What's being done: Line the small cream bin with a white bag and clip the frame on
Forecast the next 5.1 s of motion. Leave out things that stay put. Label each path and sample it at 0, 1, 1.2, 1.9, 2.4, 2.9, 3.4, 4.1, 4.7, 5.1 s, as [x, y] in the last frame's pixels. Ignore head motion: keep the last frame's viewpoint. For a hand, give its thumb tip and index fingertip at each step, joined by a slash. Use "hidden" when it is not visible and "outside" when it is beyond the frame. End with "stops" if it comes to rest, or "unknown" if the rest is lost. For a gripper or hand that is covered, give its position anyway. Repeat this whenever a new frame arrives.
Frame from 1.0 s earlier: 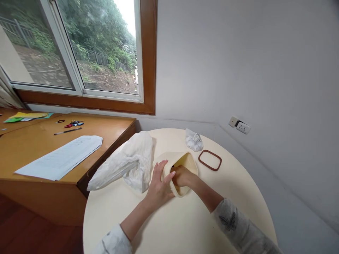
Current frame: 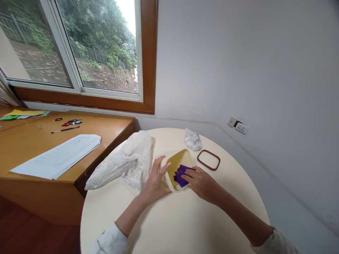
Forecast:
small cream bin: [179, 169] [174, 163] [173, 162] [179, 167] [179, 167] [179, 167] [183, 164] [175, 164] [177, 168] [177, 168]
purple cloth: [182, 176] [164, 177] [169, 177] [169, 169] [178, 174] [181, 182] [180, 179] [167, 182] [168, 173] [168, 169]
right hand: [190, 184]/[181, 178] [165, 178]/[164, 178] [172, 179]/[169, 182] [171, 181]/[172, 182] [183, 179]/[183, 183] [190, 186]/[181, 184] [188, 181]/[181, 180] [170, 185]/[169, 190] unknown

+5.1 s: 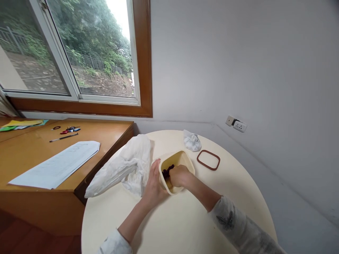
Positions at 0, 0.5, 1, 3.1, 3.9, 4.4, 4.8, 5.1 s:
small cream bin: [176, 170] [173, 165] [169, 164] hidden [168, 163] [170, 166] [170, 159] [169, 155]
purple cloth: [168, 171] [171, 183] [206, 154] [191, 166] [194, 172] [203, 166] [200, 165] [200, 170]
left hand: [174, 188]/[161, 161] [173, 183]/[155, 157] [170, 179]/[152, 155] unknown
right hand: [171, 179]/[172, 180] [177, 189]/[174, 186] [204, 156]/[204, 149] [197, 163]/[190, 165] [200, 171]/[194, 171] [210, 168]/[205, 162] [205, 167]/[202, 163] [204, 168]/[203, 165]

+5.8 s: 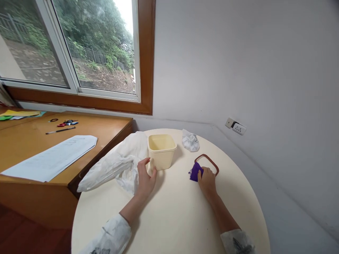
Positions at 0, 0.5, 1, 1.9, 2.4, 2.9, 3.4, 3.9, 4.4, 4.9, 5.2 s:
purple cloth: [196, 172] [178, 186] [173, 186] [167, 189] [165, 192] [168, 189] [173, 184] [167, 191] [169, 193] [171, 188] [173, 187]
brown bin frame: [207, 165] [183, 165] [181, 165] [175, 164] [172, 171] [166, 173] [176, 165] [171, 168] [166, 175] [176, 168] [171, 170]
left hand: [155, 167]/[150, 158] [169, 179]/[173, 178] [171, 174]/[173, 177] [160, 166]/[164, 172] [156, 163]/[159, 170] [151, 160]/[155, 166] [162, 167]/[168, 167] [155, 163]/[161, 164] [153, 162]/[157, 169] [162, 169]/[168, 169] [157, 164]/[162, 168]
right hand: [201, 171]/[201, 169] [183, 186]/[181, 179] [179, 187]/[175, 182] [171, 189]/[170, 186] [174, 189]/[169, 189] [179, 186]/[172, 185] [180, 184]/[177, 182] [174, 189]/[172, 188] [177, 188]/[172, 189] [178, 186]/[175, 185] [179, 186]/[175, 187]

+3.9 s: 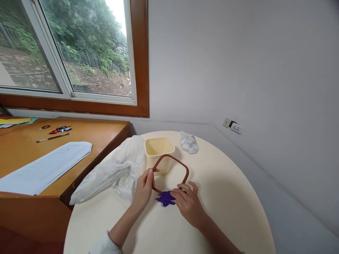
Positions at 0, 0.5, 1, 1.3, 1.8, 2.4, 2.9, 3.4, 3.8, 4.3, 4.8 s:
purple cloth: [166, 198] [169, 200] [171, 195] [173, 193] [183, 188] [187, 191] [195, 189] [196, 193] [194, 197] [213, 191] [220, 181]
brown bin frame: [170, 175] [166, 183] [174, 175] [169, 178] [170, 186] [172, 198] [175, 200] [172, 191] [171, 191] [192, 181] [210, 165]
left hand: [153, 170]/[159, 170] [151, 168]/[156, 175] [160, 175]/[167, 175] [155, 171]/[161, 174] [160, 174]/[164, 182] [167, 179]/[169, 190] [167, 180]/[169, 191] [163, 176]/[166, 186] [162, 176]/[166, 185] [159, 175]/[162, 181] [155, 173]/[157, 177]
right hand: [174, 196]/[172, 195] [177, 195]/[172, 195] [179, 192]/[175, 192] [179, 193]/[175, 194] [189, 186]/[184, 188] [194, 188]/[187, 190] [196, 182]/[195, 181] [193, 178]/[188, 182] [188, 182]/[186, 187] [208, 176]/[205, 178] [216, 173]/[218, 172]

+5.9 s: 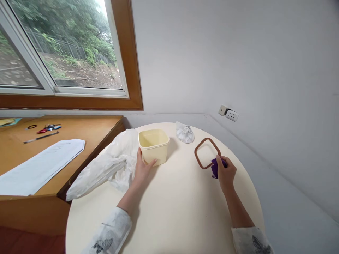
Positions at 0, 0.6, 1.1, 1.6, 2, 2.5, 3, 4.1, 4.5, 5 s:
small cream bin: [156, 147] [161, 147] [170, 147] [172, 147] [170, 150] stops
purple cloth: [217, 167] [222, 173] [233, 183] [216, 164] [213, 166] [217, 169] stops
brown bin frame: [207, 153] [207, 162] [213, 167] [212, 171] stops
large white plastic bag: [110, 163] [110, 163] [110, 163] [110, 163] [110, 163] [112, 167] [144, 178] [153, 195] [154, 184] [157, 189]
right hand: [218, 157]/[216, 159] [222, 163]/[220, 168] [227, 168]/[231, 175] [222, 158]/[222, 155] [210, 163]/[208, 161] [195, 173]/[192, 171] [164, 194]/[159, 180] [157, 209]/[159, 178] [183, 188]/[174, 179] [175, 194]/[175, 164]

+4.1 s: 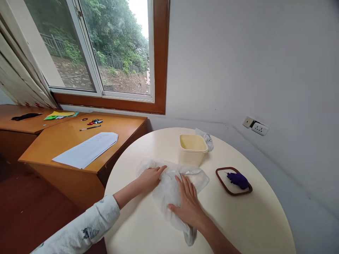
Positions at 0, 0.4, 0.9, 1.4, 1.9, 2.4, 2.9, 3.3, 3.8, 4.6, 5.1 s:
large white plastic bag: [172, 189] [173, 180] [179, 183] [167, 183] [174, 186] [177, 183] [191, 187] [188, 180] [201, 188] [236, 118] [220, 123]
left hand: [157, 178]/[166, 166] [145, 178]/[151, 176] [146, 172]/[150, 176] [138, 170]/[142, 172] [159, 203]/[167, 176] [155, 195]/[164, 168] [168, 189]/[173, 191] [170, 173]/[173, 176] [179, 211]/[183, 201] [198, 129]/[195, 128] [193, 140]/[191, 141]
right hand: [174, 203]/[178, 176] [200, 191]/[190, 181] [193, 193]/[195, 165] [199, 189]/[196, 186] [198, 195]/[201, 191] [200, 193]/[201, 189] [221, 187]/[222, 183] [215, 236]/[205, 231] [211, 181]/[202, 175] [248, 115]/[254, 110] [225, 114]/[226, 109]

